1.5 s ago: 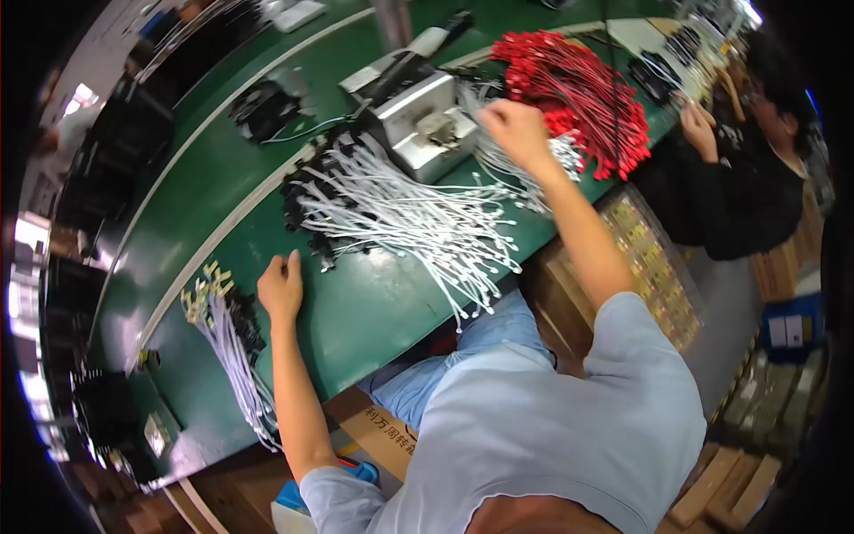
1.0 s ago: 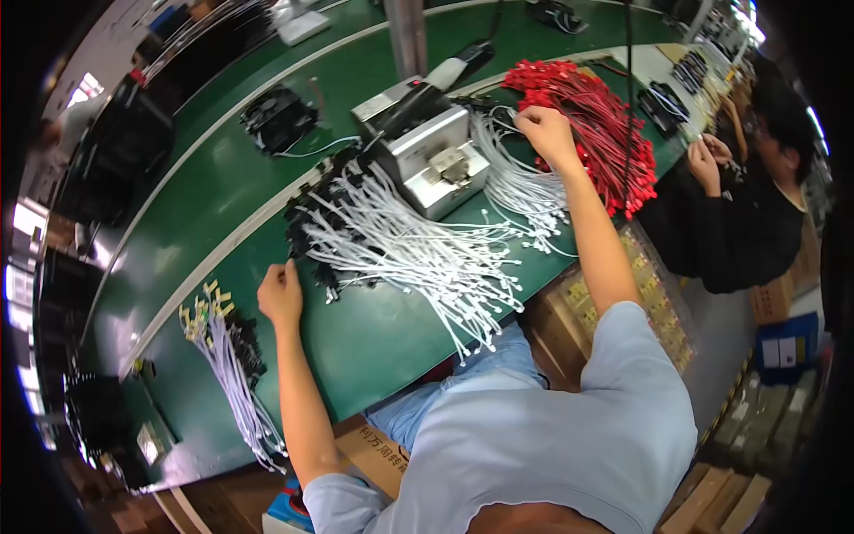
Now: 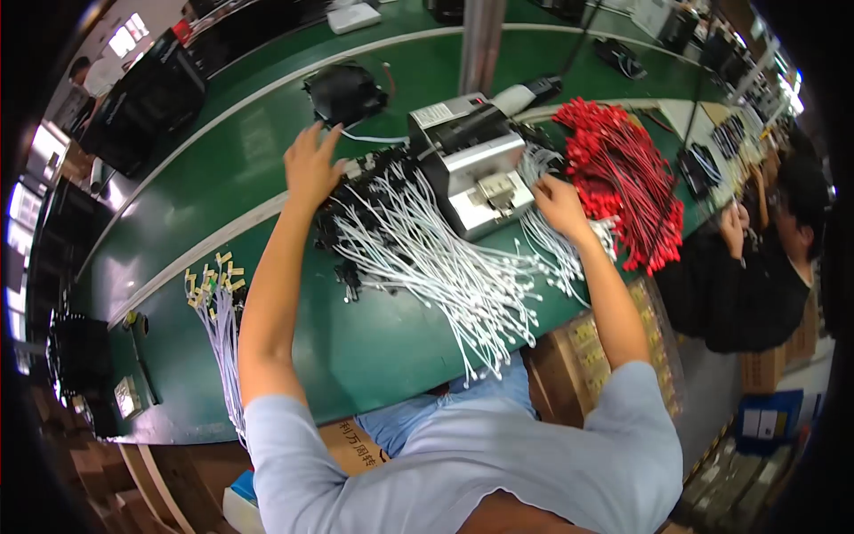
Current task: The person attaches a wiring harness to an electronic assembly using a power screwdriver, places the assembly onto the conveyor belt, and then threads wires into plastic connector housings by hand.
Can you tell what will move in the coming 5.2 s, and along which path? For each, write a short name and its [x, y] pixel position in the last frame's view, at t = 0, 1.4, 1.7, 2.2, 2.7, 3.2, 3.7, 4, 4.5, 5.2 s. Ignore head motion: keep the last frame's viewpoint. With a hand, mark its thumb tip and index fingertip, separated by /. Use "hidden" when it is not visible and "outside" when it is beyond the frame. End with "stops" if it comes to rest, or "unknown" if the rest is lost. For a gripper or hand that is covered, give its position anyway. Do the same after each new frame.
white cable with black connector: [547, 180] [589, 162] [604, 144] [618, 121] [642, 135] [399, 355] [348, 379] [359, 402] [355, 396] [343, 388]
black fan assembly with wire: [344, 93] [378, 67] [385, 66] [403, 69] [409, 74] [409, 74] [409, 74] [409, 74] [409, 74] hidden
left hand: [342, 160]/[338, 126] [425, 103]/[415, 65] [436, 106]/[429, 68] [433, 99]/[440, 79] [388, 115]/[380, 101] [386, 379]/[392, 382] [334, 422]/[345, 421] [323, 433]/[314, 419] [255, 369]/[247, 363] [284, 372]/[286, 360]
right hand: [533, 191]/[538, 192] [585, 147]/[585, 156] [609, 138]/[607, 149] [629, 126]/[623, 135] [642, 152]/[639, 163] [432, 330]/[432, 324] [385, 328]/[378, 320] [401, 369]/[394, 363] [392, 359]/[374, 352] [402, 359]/[388, 349]

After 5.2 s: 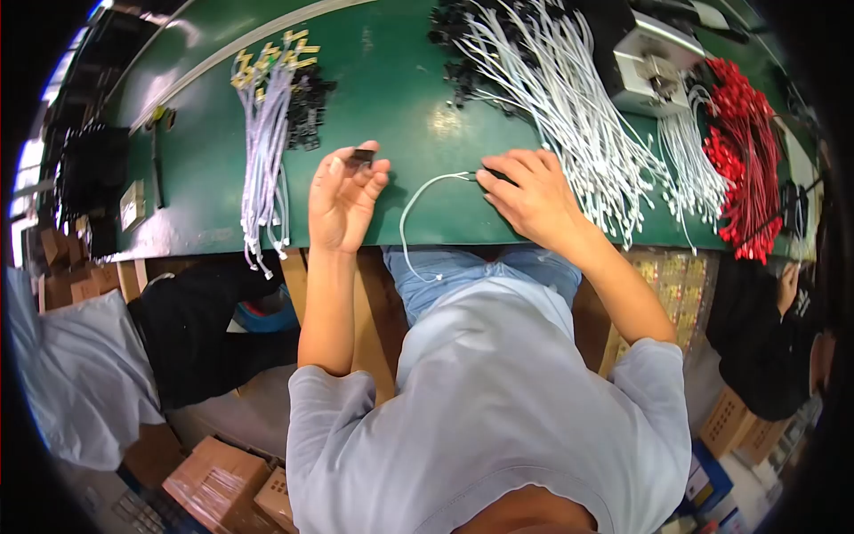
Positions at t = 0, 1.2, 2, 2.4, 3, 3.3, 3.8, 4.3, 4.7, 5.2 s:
white cable with black connector: [408, 207] [417, 227] [419, 237] [420, 242] [476, 192] [478, 234] [435, 237] [435, 232] [435, 234] [425, 237]
small black plastic connector cover: [360, 158] [476, 170] [479, 170] [491, 163] [503, 186] [497, 209] [483, 223] [486, 214] [485, 219] [473, 218]
left hand: [341, 162]/[350, 148] [472, 182]/[455, 122] [475, 183]/[463, 123] [478, 176]/[509, 119] [500, 203]/[495, 148] [491, 220]/[490, 184] [441, 142]/[426, 97] [459, 61]/[451, 63] [449, 53]/[445, 56] [446, 52]/[443, 58]

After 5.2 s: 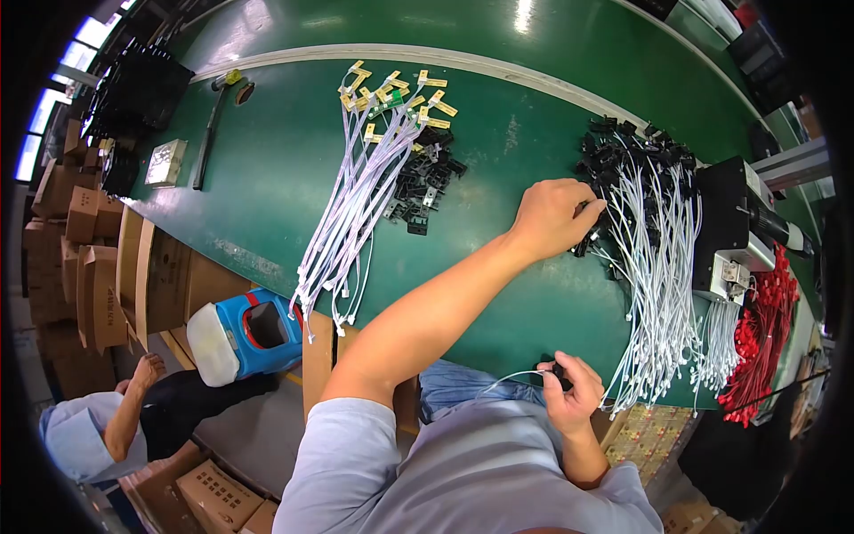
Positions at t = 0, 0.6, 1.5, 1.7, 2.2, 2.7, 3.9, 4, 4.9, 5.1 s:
white cable with black connector: [510, 376] [510, 376] [511, 373] [511, 373] [511, 374] [511, 374] [525, 395] [520, 395] [541, 410] [541, 411]
right hand: [548, 371]/[558, 352] [546, 371]/[558, 355] [542, 370]/[553, 360] [542, 371]/[553, 361] [541, 372]/[553, 361] [544, 372]/[554, 359] [543, 374]/[558, 356] [543, 373]/[565, 354] [539, 386]/[561, 370] [540, 384]/[560, 370]

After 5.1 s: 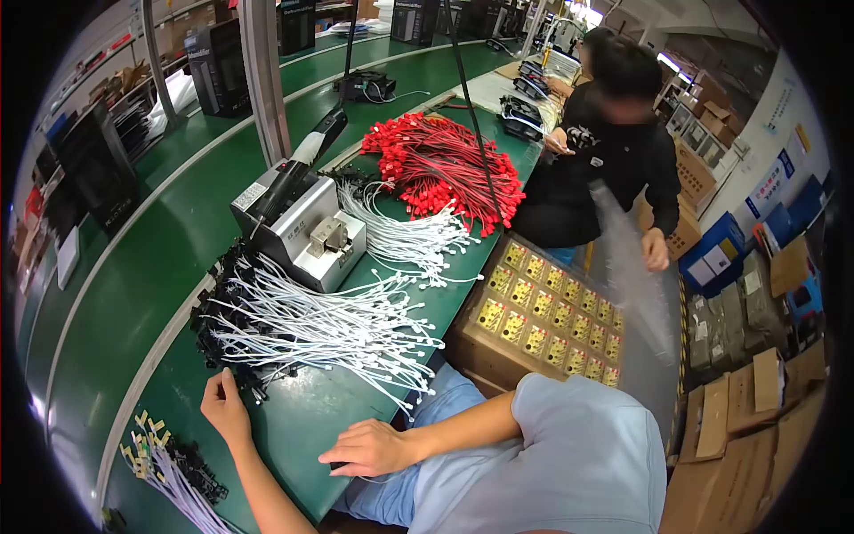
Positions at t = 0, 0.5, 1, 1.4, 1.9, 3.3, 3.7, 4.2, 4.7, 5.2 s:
white cable with black connector: [363, 478] [365, 479] [364, 480] [366, 480] [366, 480] [360, 478] [356, 479] [345, 463] [364, 467] [363, 466]
small black plastic connector cover: [338, 466] [341, 465] [339, 463] [337, 467] [341, 466] [336, 468] [336, 466] [344, 459] [345, 432] [342, 422]
right hand: [337, 473]/[324, 457] [338, 470]/[322, 452] [340, 471]/[321, 451] [338, 472]/[326, 456] [340, 472]/[324, 453] [338, 473]/[324, 456] [335, 471]/[323, 455] [339, 470]/[315, 448] [339, 451]/[317, 426] [341, 438]/[324, 414]

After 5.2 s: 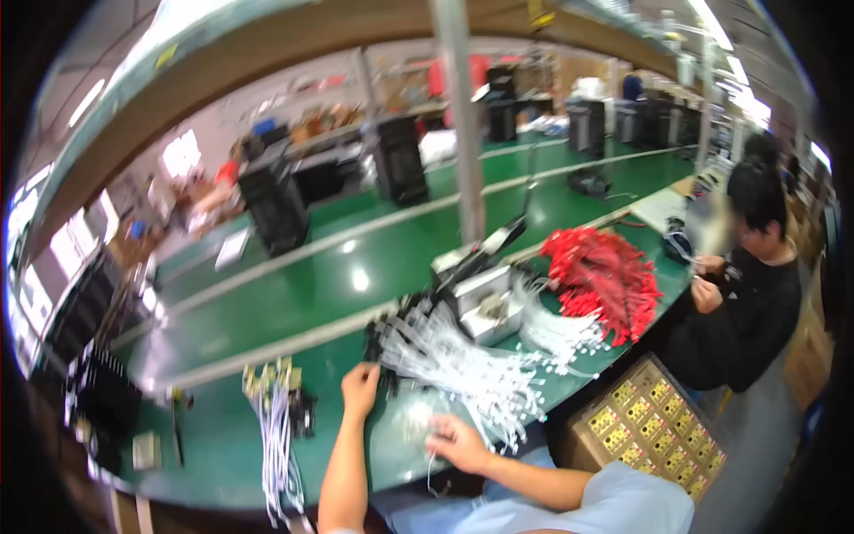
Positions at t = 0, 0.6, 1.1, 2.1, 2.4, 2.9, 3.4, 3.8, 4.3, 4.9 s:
white cable with black connector: [430, 470] [443, 467] [442, 465] [433, 469] [430, 470] [431, 473] [427, 473] [426, 473] [425, 472] [398, 447]
small black plastic connector cover: [438, 433] [431, 422] [434, 419] [426, 422] [423, 422] [424, 423] [422, 424] [420, 424] [417, 423] [368, 392]
left hand: [377, 368]/[376, 367] [376, 372]/[376, 374] [378, 372]/[376, 373] [379, 373]/[377, 374] [379, 373]/[377, 374] [379, 375]/[377, 375] [340, 423]/[331, 397] [320, 395]/[307, 381] [243, 363]/[244, 363] [323, 351]/[327, 353]
right hand: [429, 441]/[429, 422] [424, 421]/[417, 415] [429, 422]/[421, 416] unknown

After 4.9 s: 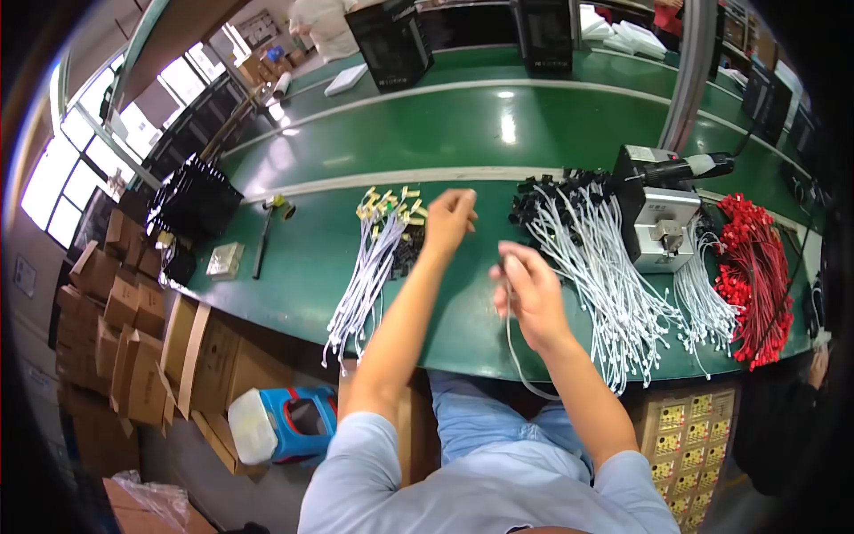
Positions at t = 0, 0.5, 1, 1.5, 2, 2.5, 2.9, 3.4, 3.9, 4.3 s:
small black plastic connector cover: [508, 266] [485, 238] [492, 241] stops
left hand: [468, 193]/[471, 197] [487, 218]/[497, 218] [488, 227]/[498, 217] [482, 229]/[494, 217] [479, 234]/[493, 217] [481, 234]/[495, 217] [486, 230]/[497, 219] [489, 232]/[497, 219] [493, 231]/[497, 219] [495, 229]/[498, 219]
right hand: [511, 261]/[503, 249] [476, 242]/[486, 232] [480, 244]/[491, 232] stops

